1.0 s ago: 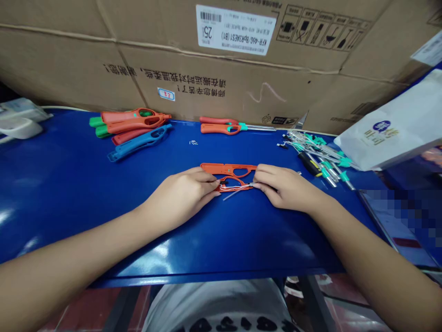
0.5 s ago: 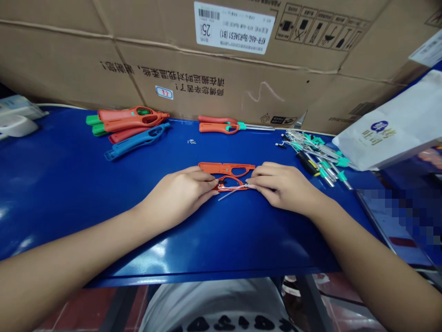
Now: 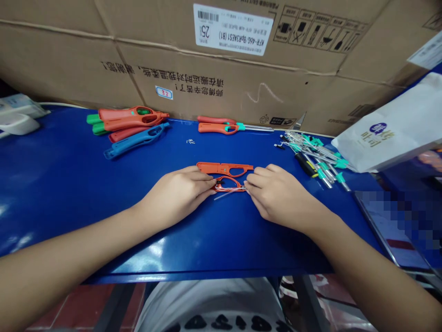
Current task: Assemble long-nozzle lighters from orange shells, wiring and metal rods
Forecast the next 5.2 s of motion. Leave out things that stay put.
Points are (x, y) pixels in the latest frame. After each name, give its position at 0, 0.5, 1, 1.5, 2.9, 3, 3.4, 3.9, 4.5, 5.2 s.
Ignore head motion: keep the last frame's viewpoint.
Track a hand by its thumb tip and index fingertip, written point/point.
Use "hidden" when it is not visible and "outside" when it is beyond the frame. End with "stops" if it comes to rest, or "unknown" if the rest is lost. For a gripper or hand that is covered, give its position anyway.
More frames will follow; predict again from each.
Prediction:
orange lighter shell half with wiring and metal nozzle: (228, 185) (230, 186) (229, 188) (230, 186) (229, 191) stops
left hand: (216, 191)/(218, 187) (221, 193)/(224, 180) (221, 191)/(223, 191) (222, 188)/(223, 189) (225, 193)/(228, 186) (226, 196)/(228, 188) (224, 198)/(229, 189) (225, 198)/(230, 190) (228, 205)/(232, 201) (227, 206)/(230, 205)
right hand: (249, 191)/(251, 195) (245, 190)/(249, 190) (245, 192)/(246, 191) (245, 188)/(250, 192) (240, 191)/(241, 191) (239, 193)/(240, 193) (242, 193)/(241, 198) stops

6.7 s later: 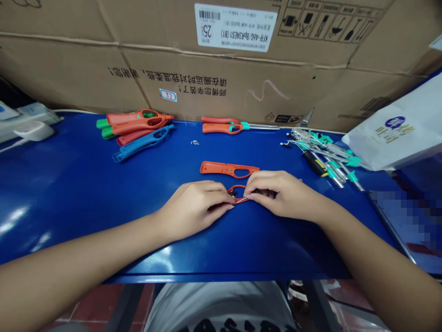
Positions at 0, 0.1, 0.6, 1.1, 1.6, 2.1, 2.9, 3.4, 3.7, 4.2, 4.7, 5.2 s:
orange lighter shell half with wiring and metal nozzle: (236, 195) (236, 195) (237, 192) (237, 192) (237, 192) (238, 192) (237, 190) (238, 188) stops
left hand: (232, 207)/(237, 205) (232, 207)/(237, 205) (232, 206)/(244, 201) (232, 205)/(244, 201) (231, 204)/(245, 199) (232, 205)/(244, 202) (230, 201)/(234, 203) (231, 201)/(234, 203) (229, 199)/(237, 198) (226, 201)/(239, 196) (226, 206)/(241, 200) (226, 206)/(241, 200)
right hand: (248, 195)/(247, 201) (249, 196)/(247, 202) (250, 198)/(247, 201) (249, 195)/(245, 199) (249, 197)/(246, 199) (251, 196)/(247, 201) (253, 194)/(247, 198) (252, 195)/(249, 198) (253, 192)/(246, 189) (305, 147)/(307, 140) (311, 147)/(307, 145) (312, 146)/(305, 146)

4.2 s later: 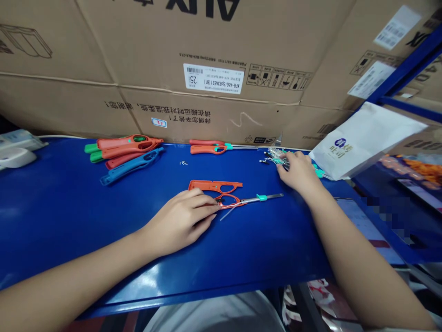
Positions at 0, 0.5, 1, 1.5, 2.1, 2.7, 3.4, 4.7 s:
orange lighter shell half with wiring and metal nozzle: (227, 201) (225, 202) (225, 202) (225, 202) (226, 202) (227, 202) (199, 207) (213, 208)
small metal and white lighter part: hidden hidden hidden hidden (290, 157) (266, 157) (214, 201) (220, 207)
left hand: (213, 216)/(225, 210) (213, 221)/(227, 213) (214, 220)/(227, 214) (213, 220)/(226, 214) (213, 218)/(225, 213) (214, 214)/(228, 209) (218, 208)/(220, 201) (218, 214)/(225, 208)
right hand: (279, 164)/(280, 158) (284, 163)/(282, 161) (285, 162)/(281, 162) (282, 162)/(284, 167) (288, 159)/(290, 161) (272, 152)/(276, 155) (223, 196)/(224, 201) (227, 208)/(229, 209)

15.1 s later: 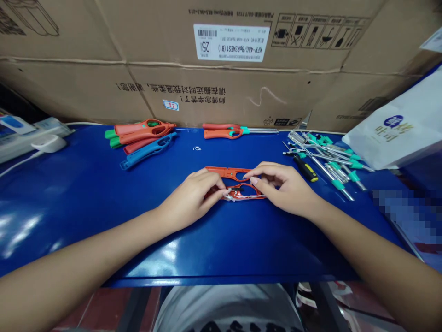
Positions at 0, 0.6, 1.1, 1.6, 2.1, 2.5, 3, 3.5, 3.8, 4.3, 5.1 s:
left hand: (229, 192)/(224, 195) (221, 199)/(223, 197) (222, 200)/(225, 198) (222, 194)/(226, 193) (220, 196)/(224, 192) (220, 196)/(222, 197) (226, 197)/(231, 192) (224, 199)/(241, 198) (221, 200)/(241, 199) (223, 200)/(239, 200) (225, 200)/(240, 200)
right hand: (250, 181)/(245, 181) (250, 196)/(246, 195) (249, 198)/(250, 200) (249, 197)/(241, 192) (247, 205)/(229, 193) (247, 212)/(227, 195) (248, 195)/(248, 196) (251, 198)/(248, 202) (251, 198)/(247, 202) (252, 198)/(247, 203) (249, 197)/(242, 198)

